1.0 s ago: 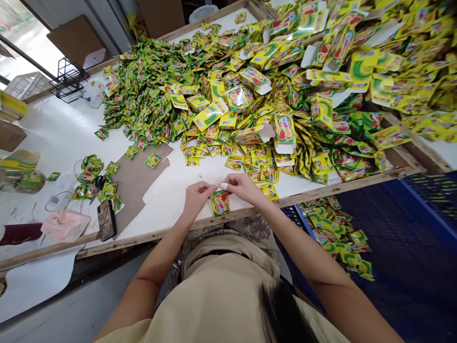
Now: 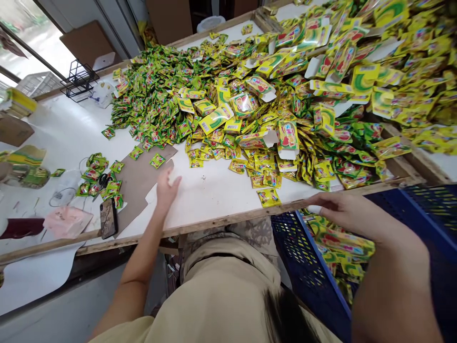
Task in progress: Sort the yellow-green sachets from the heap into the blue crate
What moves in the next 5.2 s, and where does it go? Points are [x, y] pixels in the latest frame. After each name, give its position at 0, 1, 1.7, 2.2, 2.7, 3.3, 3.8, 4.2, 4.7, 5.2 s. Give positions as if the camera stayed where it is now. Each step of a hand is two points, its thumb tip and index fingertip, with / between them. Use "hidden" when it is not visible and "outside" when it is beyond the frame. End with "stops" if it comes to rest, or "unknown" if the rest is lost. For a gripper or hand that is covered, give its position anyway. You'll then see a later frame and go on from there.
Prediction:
small yellow-green carton: [255, 140] [255, 140] [255, 140] [255, 140] [255, 140] [255, 140] [260, 142] [237, 179] [238, 197] [232, 196]
bunch of yellow-green sachets: hidden [226, 145] [230, 175] [226, 180] [224, 180] [224, 182] [280, 168] [265, 165] [235, 185] hidden
left hand: [181, 175]/[175, 166] [222, 140]/[221, 134] [232, 179]/[232, 172] [236, 187]/[230, 178] [234, 187]/[228, 184] [235, 187]/[227, 181] [258, 156]/[255, 136] [239, 187]/[234, 180] [239, 198]/[236, 193] [235, 198]/[232, 188]

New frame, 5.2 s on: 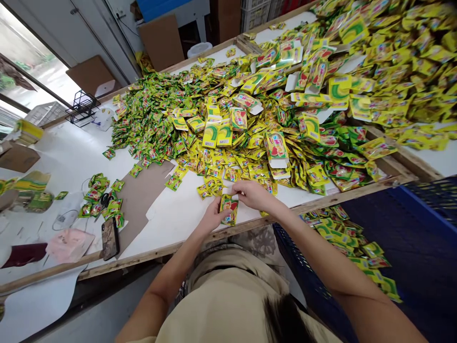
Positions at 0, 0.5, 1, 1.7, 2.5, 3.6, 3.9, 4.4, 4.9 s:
left hand: [233, 210]/[230, 200] [234, 209]/[229, 199] [222, 196]/[228, 197] [224, 204]/[222, 200] [223, 210]/[220, 206] [225, 207]/[222, 201] [226, 207]/[223, 197] [229, 206]/[227, 201] [231, 204]/[228, 200]
right hand: [242, 194]/[232, 197] [235, 192]/[229, 190] [230, 204]/[231, 199] [226, 204]/[226, 202] [228, 208]/[226, 204] [232, 204]/[228, 203] [232, 199]/[228, 200] [235, 203]/[231, 203] [238, 201]/[234, 204]

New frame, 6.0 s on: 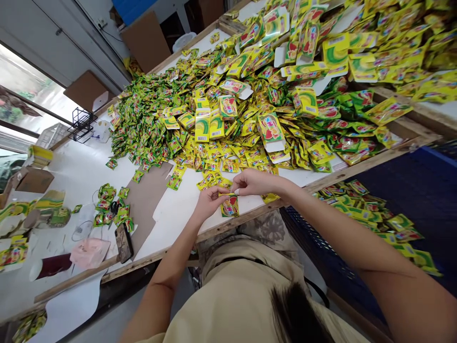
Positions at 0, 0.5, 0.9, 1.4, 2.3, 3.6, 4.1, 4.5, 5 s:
small yellow-green carton: [229, 205] [230, 205] [229, 207] [229, 205] [236, 199] [228, 194] stops
left hand: [230, 198]/[228, 193] [231, 197]/[231, 195] [230, 199]/[231, 200] [231, 200]/[226, 191] [238, 207]/[238, 185] [229, 196]/[227, 191] [231, 196]/[224, 191] [229, 192]/[223, 186] [233, 200]/[230, 195]
right hand: [240, 193]/[236, 195] [239, 193]/[237, 196] [236, 197]/[230, 198] [237, 195]/[235, 197] [246, 202]/[247, 201] [240, 198]/[236, 198] [230, 192]/[228, 187] [237, 197]/[228, 192] [239, 199]/[234, 195]

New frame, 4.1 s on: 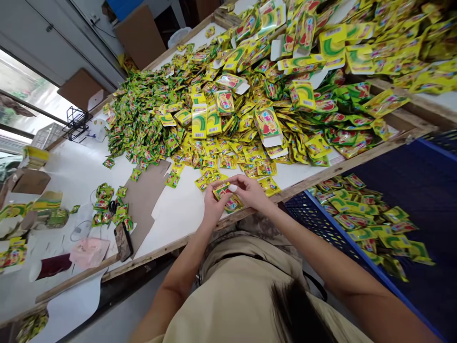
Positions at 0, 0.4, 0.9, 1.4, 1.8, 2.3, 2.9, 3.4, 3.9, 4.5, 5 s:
small yellow-green carton: [226, 195] [229, 191] [228, 192] [230, 192] [237, 205] [244, 207] hidden hidden hidden hidden hidden
green sachet: [173, 180] [173, 180] [173, 180] [173, 180] [173, 180] [173, 180] [173, 180] [167, 176] [176, 198] hidden hidden
bunch of yellow-green sachets: hidden hidden hidden hidden hidden hidden hidden [253, 191] [244, 185] [214, 196] [211, 188]
left hand: [229, 192]/[222, 187] [227, 188]/[221, 183] [231, 196]/[228, 191] [231, 195]/[229, 188] [227, 193]/[226, 196] [232, 186]/[234, 192] [209, 179]/[205, 174] [177, 175]/[171, 169] [181, 196]/[173, 194] [208, 190]/[215, 186] [217, 189]/[210, 182]
right hand: [228, 188]/[226, 183] [235, 193]/[226, 188] [237, 195]/[232, 191] [239, 194]/[232, 192] [232, 201]/[231, 205] [234, 195]/[244, 203] [292, 181]/[294, 179] [254, 189]/[253, 186] [244, 185]/[249, 181] [222, 197]/[225, 192] [219, 193]/[228, 192]

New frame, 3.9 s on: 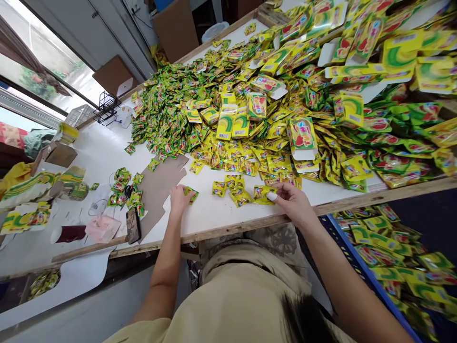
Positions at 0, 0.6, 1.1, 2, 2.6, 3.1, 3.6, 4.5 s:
small yellow-green carton: [226, 125] [226, 125] [226, 125] [226, 125] [217, 129] [246, 197] [248, 200] [250, 199]
bunch of yellow-green sachets: [264, 194] [232, 199] [230, 190] [249, 188] [261, 193] [281, 188] [270, 192] [256, 186]
left hand: [194, 192]/[187, 189] [227, 192]/[233, 190] [236, 193]/[229, 185] [252, 177]/[248, 178] [221, 143]/[218, 133] [250, 209]/[247, 187] [245, 208]/[246, 189] [259, 209]/[251, 198]
right hand: [265, 195]/[270, 191] [239, 202]/[243, 198] [238, 198]/[246, 198] [257, 198]/[248, 186] [264, 197]/[264, 192] [283, 194]/[285, 178] [276, 197]/[266, 186] [262, 189]/[257, 186]

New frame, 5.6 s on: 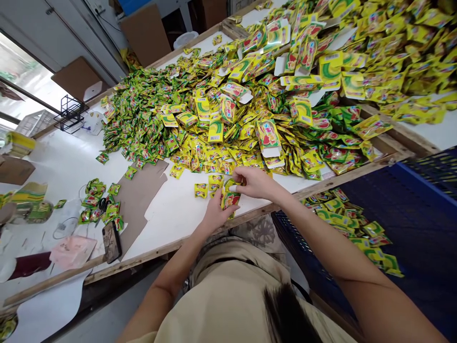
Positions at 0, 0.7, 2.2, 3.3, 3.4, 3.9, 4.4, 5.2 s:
small yellow-green carton: [230, 196] [226, 206] [228, 204] [225, 205] [225, 207] [226, 206] [222, 208] [224, 210]
left hand: [239, 206]/[230, 195] [237, 206]/[232, 195] [239, 207]/[232, 196] [233, 211]/[226, 196] [228, 205]/[226, 195] [223, 195]/[224, 192] [217, 199]/[215, 193] [218, 201]/[218, 197]
right hand: [234, 187]/[238, 184] [235, 196]/[227, 200] [241, 195]/[232, 196] [223, 200]/[227, 195] [223, 200]/[227, 195] [220, 194]/[227, 191] [221, 194]/[220, 192] [223, 198]/[223, 198]

